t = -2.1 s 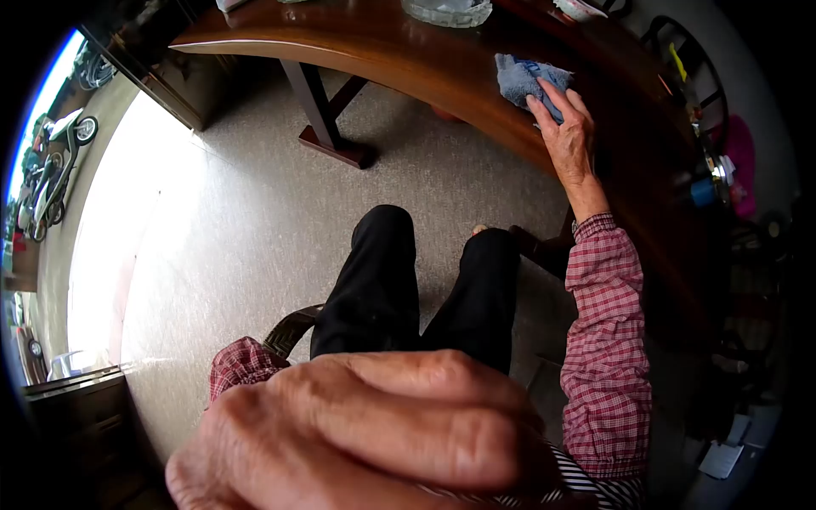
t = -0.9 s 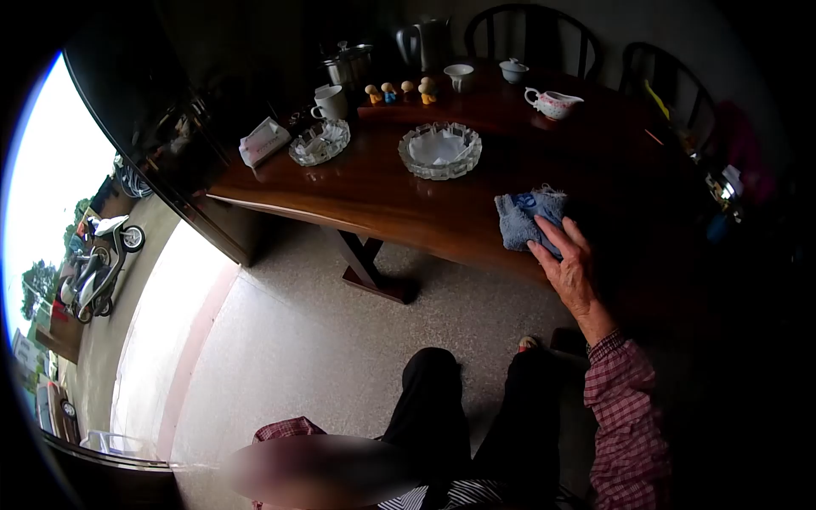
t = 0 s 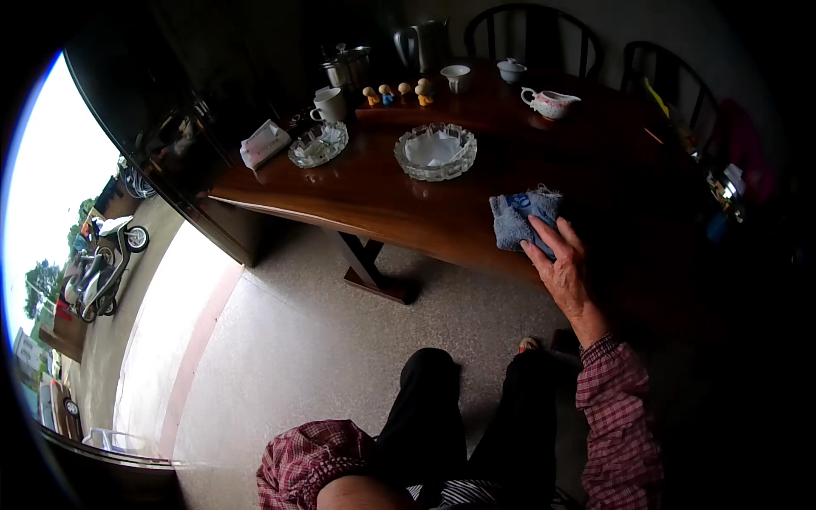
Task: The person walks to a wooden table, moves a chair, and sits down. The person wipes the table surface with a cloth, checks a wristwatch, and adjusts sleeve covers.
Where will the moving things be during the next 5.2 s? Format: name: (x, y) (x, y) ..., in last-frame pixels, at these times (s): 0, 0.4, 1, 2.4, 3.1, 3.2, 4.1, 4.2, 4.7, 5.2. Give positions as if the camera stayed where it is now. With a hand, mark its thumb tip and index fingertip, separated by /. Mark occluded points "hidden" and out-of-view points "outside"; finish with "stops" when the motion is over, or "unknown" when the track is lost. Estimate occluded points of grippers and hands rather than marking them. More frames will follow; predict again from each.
blue-grey cloth: (525, 219) (526, 221) (526, 225) (525, 226) (530, 225) (533, 222) (500, 227) (488, 228) (481, 221) (503, 223)
left hand: (451, 485)/(469, 468) (444, 484)/(466, 465) (439, 494)/(462, 473) outside/(461, 503) outside outside (360, 487)/(348, 457) (357, 489)/(345, 460) (351, 485)/(348, 463) (350, 479)/(348, 460)
right hand: (529, 246)/(536, 220) (530, 246)/(538, 222) (529, 245)/(538, 220) (529, 244)/(536, 219) (532, 241)/(533, 220) (529, 246)/(530, 222) (510, 255)/(520, 235) (498, 258)/(504, 237) (491, 254)/(493, 233) (513, 258)/(518, 235)

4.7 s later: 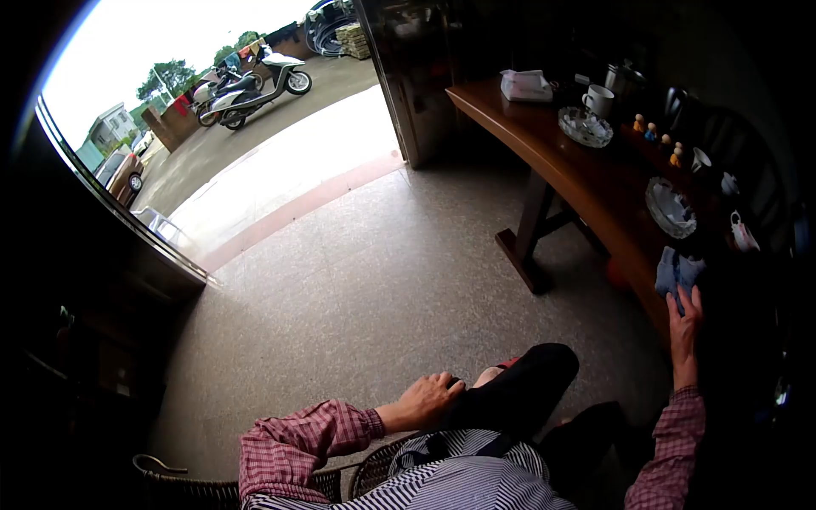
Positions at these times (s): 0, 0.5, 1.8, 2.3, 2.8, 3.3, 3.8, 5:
blue-grey cloth: (677, 273) (687, 284) (704, 290) (695, 258) (704, 289) (716, 319) (703, 383) (703, 383)
left hand: (447, 405)/(462, 384) (451, 399)/(464, 381) (456, 404)/(473, 386) (455, 405)/(472, 388) (457, 404)/(475, 388) (452, 405)/(470, 387) (608, 458)/(620, 447) outside/(627, 504)
right hand: (671, 298)/(678, 286) (681, 311)/(689, 299) (692, 314)/(703, 300) (667, 270)/(672, 267) (684, 315)/(694, 301) (695, 338)/(709, 324) (703, 361)/(699, 347) (731, 438)/(729, 439)

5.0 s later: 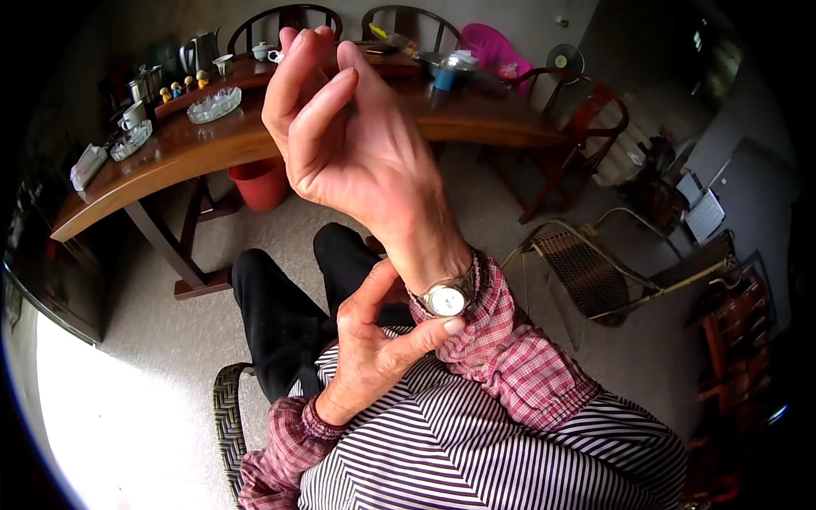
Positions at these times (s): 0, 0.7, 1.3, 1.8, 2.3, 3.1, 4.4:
left hand: (463, 327)/(431, 263) (466, 322)/(438, 264) (476, 322)/(448, 267) (478, 323)/(451, 270) stops
right hand: (349, 37)/(323, 29) (382, 56)/(350, 46) (397, 64)/(371, 58) (400, 66)/(377, 62) (404, 67)/(382, 63) (408, 70)/(376, 58) (413, 77)/(383, 67)

